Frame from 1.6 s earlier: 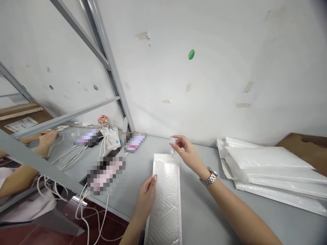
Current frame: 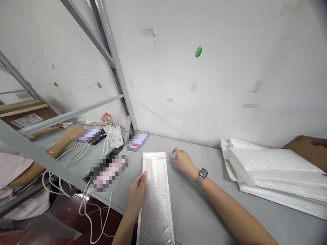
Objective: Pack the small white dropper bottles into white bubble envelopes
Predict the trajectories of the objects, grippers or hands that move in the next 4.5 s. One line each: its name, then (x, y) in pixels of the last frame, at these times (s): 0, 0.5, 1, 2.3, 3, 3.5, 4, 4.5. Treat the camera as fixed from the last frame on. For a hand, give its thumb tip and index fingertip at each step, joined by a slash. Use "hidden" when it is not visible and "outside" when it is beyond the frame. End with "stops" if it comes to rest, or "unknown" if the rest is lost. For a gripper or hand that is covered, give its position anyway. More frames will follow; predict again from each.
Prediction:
white bubble envelope: (155, 199) (164, 200) (166, 201) (167, 204) (163, 202) (162, 201) (162, 204) (180, 178)
small white dropper bottle: (174, 156) (181, 145) (168, 161) hidden hidden hidden hidden hidden
left hand: (148, 172)/(151, 172) (160, 175)/(163, 178) (161, 173)/(164, 176) (164, 177)/(168, 180) (159, 174)/(162, 178) (159, 175)/(163, 178) (163, 178)/(168, 182) (185, 186)/(193, 163)
right hand: (174, 157)/(172, 153) (185, 139)/(184, 134) (167, 155)/(171, 162) (166, 174)/(178, 172) (163, 173)/(167, 172) (163, 172)/(171, 172) (167, 183)/(177, 182) (210, 174)/(209, 181)

